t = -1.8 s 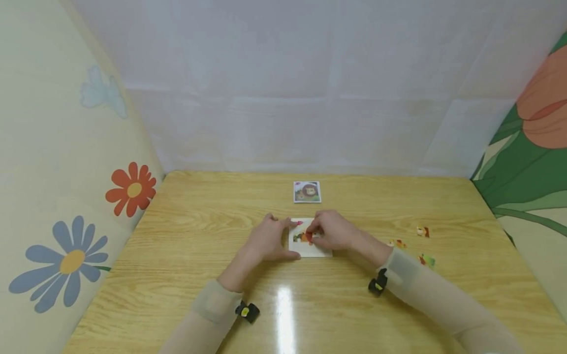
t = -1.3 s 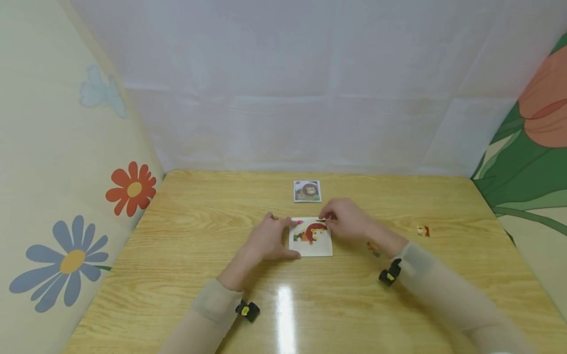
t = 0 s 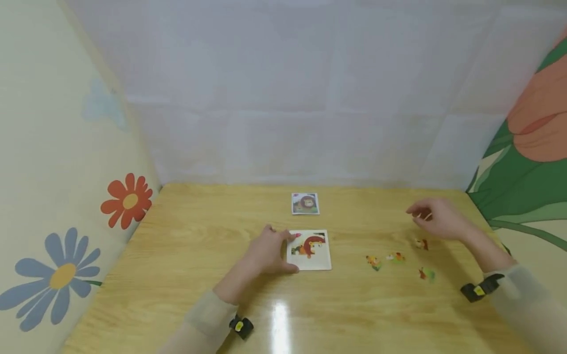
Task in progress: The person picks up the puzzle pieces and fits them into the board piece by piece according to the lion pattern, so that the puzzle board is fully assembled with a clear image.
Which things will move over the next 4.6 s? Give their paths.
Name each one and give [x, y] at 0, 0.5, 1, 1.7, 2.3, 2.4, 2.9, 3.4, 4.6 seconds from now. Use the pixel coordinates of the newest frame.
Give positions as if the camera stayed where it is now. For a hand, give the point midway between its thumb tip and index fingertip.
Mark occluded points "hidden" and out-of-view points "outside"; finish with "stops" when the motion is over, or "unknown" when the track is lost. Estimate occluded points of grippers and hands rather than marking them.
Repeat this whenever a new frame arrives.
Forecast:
lion face puzzle piece, yellow and red: [421, 243] [421, 243] [421, 240] [413, 230] [384, 216] [376, 215] [346, 218] [331, 228] [320, 246]
right hand: [390, 215] [406, 224] [401, 239] [393, 231] [364, 217] [356, 216] [325, 217] [310, 230] [301, 247]

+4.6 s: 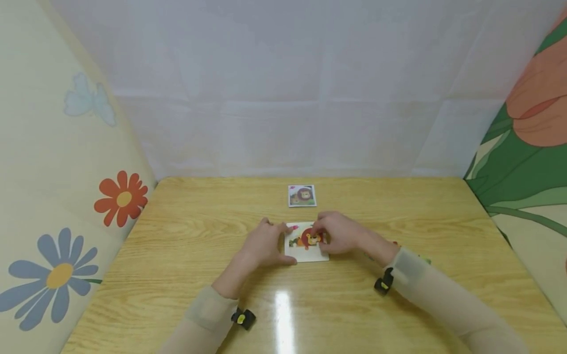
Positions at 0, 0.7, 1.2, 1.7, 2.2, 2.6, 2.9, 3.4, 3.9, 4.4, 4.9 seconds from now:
orange and green cub puzzle piece: [370, 252] [370, 252] [370, 252] [370, 252] [370, 252] [370, 252] [370, 252] [370, 252] [371, 253] [367, 251] [349, 237]
right hand: [298, 240] [298, 240] [297, 239] [298, 239] [316, 217] [335, 218] [342, 223] [350, 243] [351, 253] [346, 251] [330, 236]

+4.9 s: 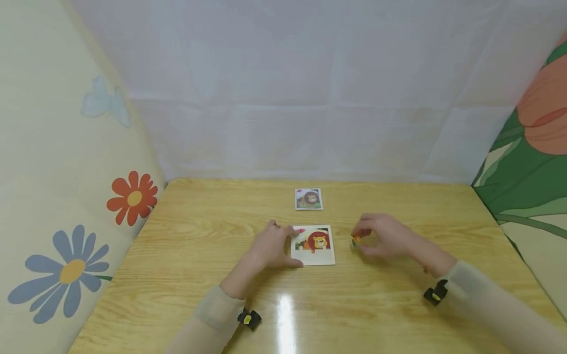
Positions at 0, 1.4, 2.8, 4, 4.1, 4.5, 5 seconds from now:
orange and green cub puzzle piece: [355, 241] [307, 250] [303, 253] stops
right hand: [336, 240] [286, 251] [284, 253] stops

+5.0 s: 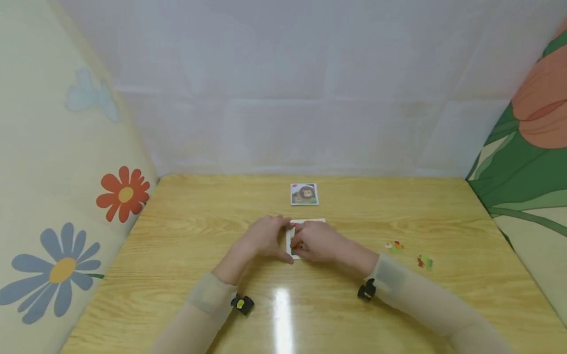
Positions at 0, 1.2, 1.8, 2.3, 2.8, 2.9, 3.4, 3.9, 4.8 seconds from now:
right hand: [277, 249] [277, 248] [279, 243] [322, 216] [353, 216] [356, 218] [368, 233] [373, 247] [366, 240]

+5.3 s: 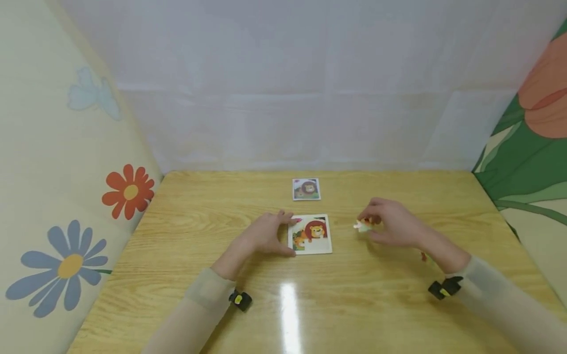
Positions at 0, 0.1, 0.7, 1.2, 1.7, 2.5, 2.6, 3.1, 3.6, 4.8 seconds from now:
white, orange and green puzzle piece: [363, 225] [357, 224] [323, 228] [314, 241] [312, 244] stops
right hand: [344, 225] [339, 223] [306, 228] [298, 241] [294, 245] [294, 245] [294, 244] [294, 244] [321, 224] [399, 220]

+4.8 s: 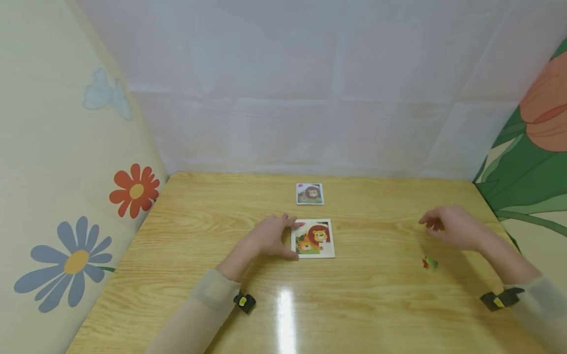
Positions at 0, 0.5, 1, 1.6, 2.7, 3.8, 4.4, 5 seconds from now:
green and red corner puzzle piece: [430, 263] [429, 261] [428, 259] [422, 252] [425, 259] [367, 232] [334, 232] [327, 243]
right hand: [400, 227] [405, 257] [406, 258] [398, 255] [401, 262] [345, 233] [314, 232] [308, 242]

